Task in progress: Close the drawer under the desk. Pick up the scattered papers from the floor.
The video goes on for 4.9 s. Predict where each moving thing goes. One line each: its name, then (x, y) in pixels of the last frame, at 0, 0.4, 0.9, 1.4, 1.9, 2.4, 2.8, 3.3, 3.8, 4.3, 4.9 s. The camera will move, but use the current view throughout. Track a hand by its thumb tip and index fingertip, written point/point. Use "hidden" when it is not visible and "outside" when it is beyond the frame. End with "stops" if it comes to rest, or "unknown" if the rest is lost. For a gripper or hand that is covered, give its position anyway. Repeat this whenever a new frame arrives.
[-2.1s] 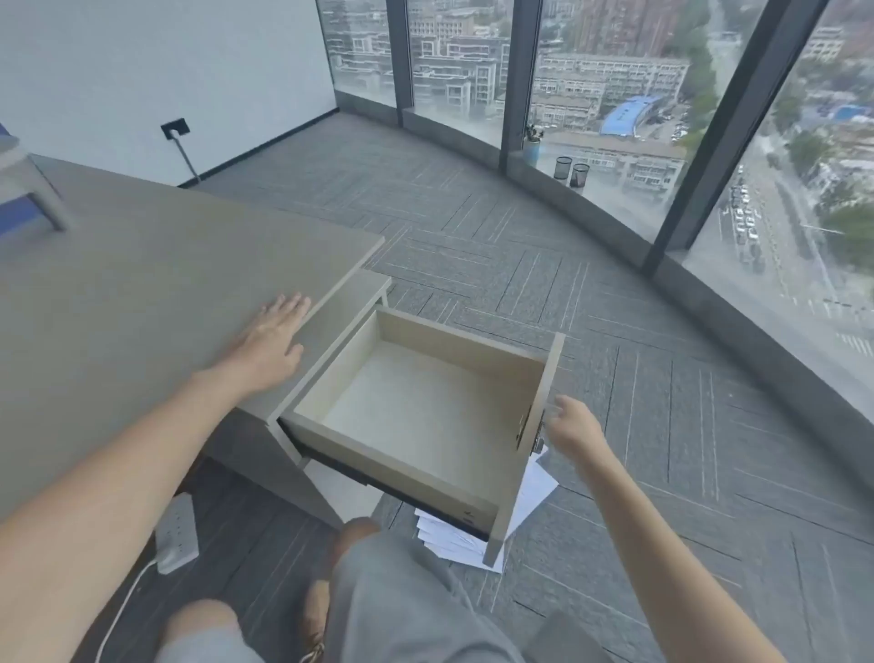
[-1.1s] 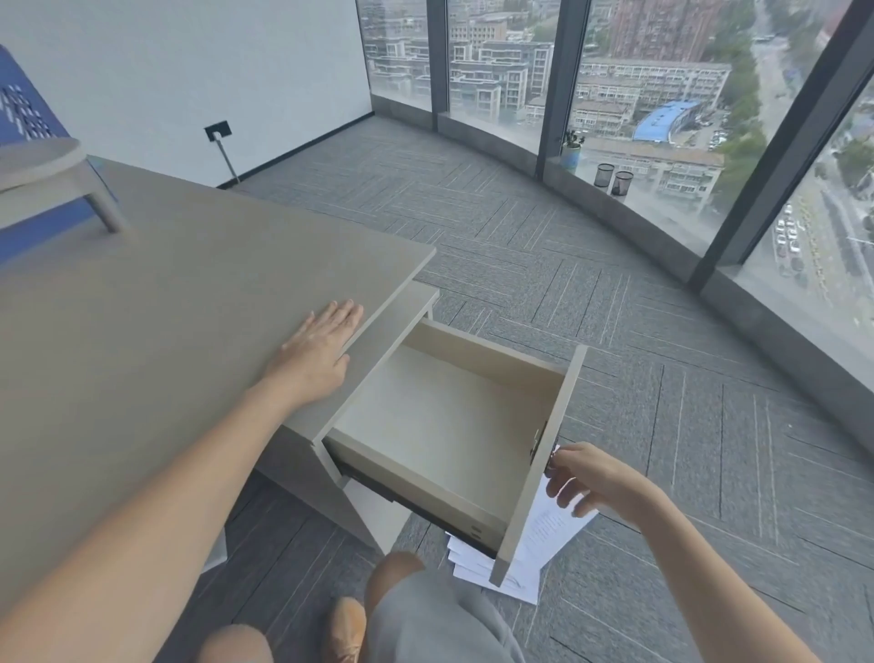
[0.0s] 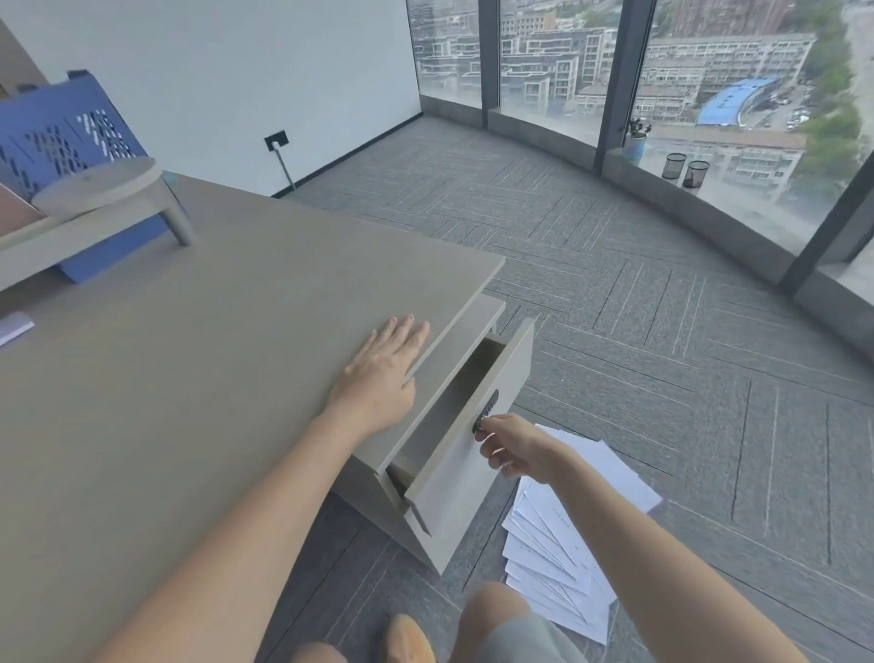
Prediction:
light wooden drawer with lock: (462, 427) (452, 416) (446, 409) (446, 409) (457, 402) stops
left hand: (406, 371)/(422, 315) (406, 369)/(421, 312) (407, 367)/(421, 312) (406, 368)/(420, 311) (406, 379)/(416, 318) (528, 421)/(526, 384) (588, 442)/(580, 407) (589, 440)/(583, 420) (553, 450)/(543, 440) (540, 490)/(535, 470) (541, 499)/(538, 484)
right hand: (484, 429)/(482, 441) (459, 417)/(458, 431) (455, 417)/(450, 422) (469, 421)/(460, 416) (471, 429)/(466, 423) (641, 468)/(613, 445) (760, 517)/(732, 496) (752, 491)/(744, 486) (673, 470)/(673, 464) (622, 524)/(637, 525) (592, 540)/(621, 528)

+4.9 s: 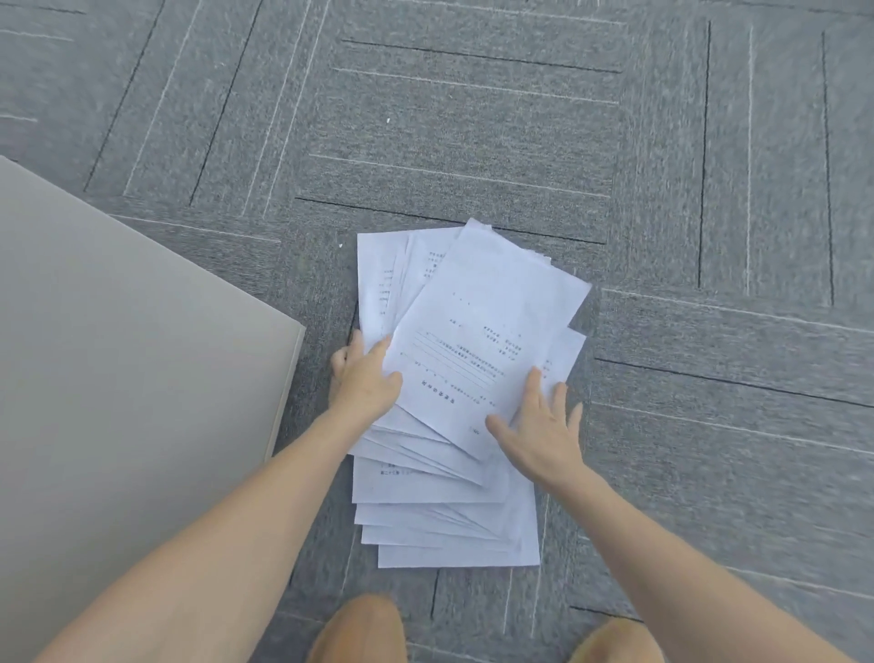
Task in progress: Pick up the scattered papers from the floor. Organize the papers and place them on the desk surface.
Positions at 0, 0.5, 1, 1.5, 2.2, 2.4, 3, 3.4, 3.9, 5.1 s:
stack of white printed papers: (457, 394) (459, 393) (457, 397) (460, 401) (454, 426) (457, 418) hidden hidden hidden hidden
left hand: (391, 371)/(384, 343) (386, 374)/(383, 354) (390, 380)/(372, 376) (397, 386)/(391, 375) (411, 397)/(420, 408) (402, 401)/(406, 394) unknown
right hand: (492, 415)/(536, 370) (521, 405)/(526, 401) (530, 411)/(525, 407) (532, 417)/(526, 420) (509, 412)/(497, 405) (526, 409)/(506, 394) unknown

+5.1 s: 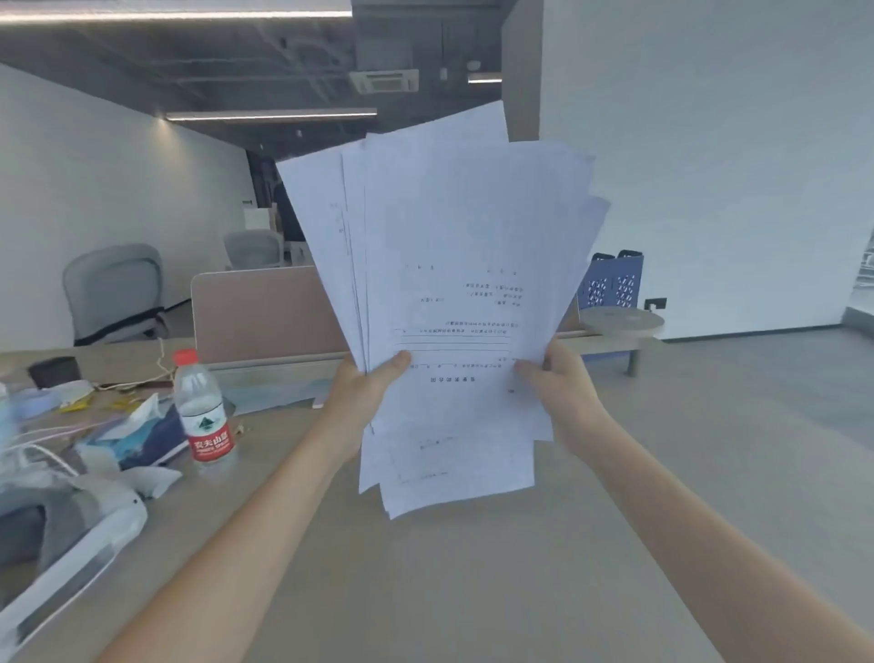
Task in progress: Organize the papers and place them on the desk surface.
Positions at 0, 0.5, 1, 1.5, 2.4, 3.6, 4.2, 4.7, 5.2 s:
stack of white printed papers: (451, 321) (457, 353) (458, 372) (455, 412) (464, 423) (475, 410) (476, 415) (473, 419) (480, 412)
left hand: (413, 356)/(412, 349) (428, 370)/(426, 358) (425, 361)/(422, 352) (418, 371)/(420, 360) (431, 416)/(431, 406) (434, 418)/(434, 414) (446, 434)/(449, 421) (445, 432)/(450, 420) (453, 445)/(452, 437)
right hand: (522, 368)/(507, 350) (527, 396)/(511, 375) (509, 365)/(514, 340) (502, 362)/(509, 331) (510, 405)/(512, 386) (522, 411)/(529, 394) (531, 359)/(570, 306) (534, 350)/(557, 292) (536, 423)/(529, 413)

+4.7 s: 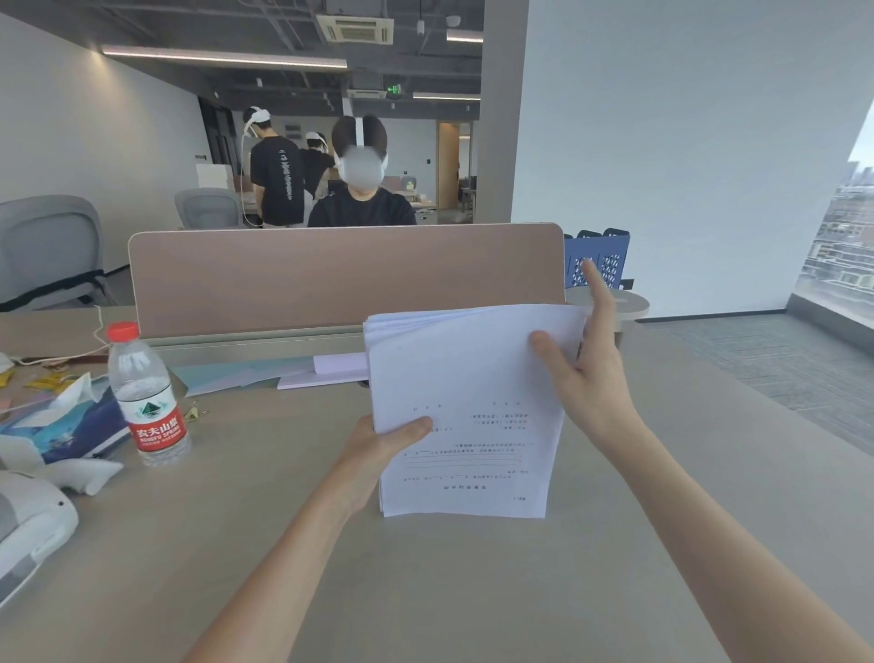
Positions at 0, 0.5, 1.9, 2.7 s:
stack of white printed papers: (467, 410) (471, 400) (651, 435) (665, 415)
left hand: (434, 423)/(438, 408) (440, 435)/(439, 427) (599, 430)/(592, 437) (626, 403)/(624, 406)
right hand: (539, 335)/(569, 269) (532, 413)/(526, 402) (726, 456)/(708, 436) (732, 409)/(712, 402)

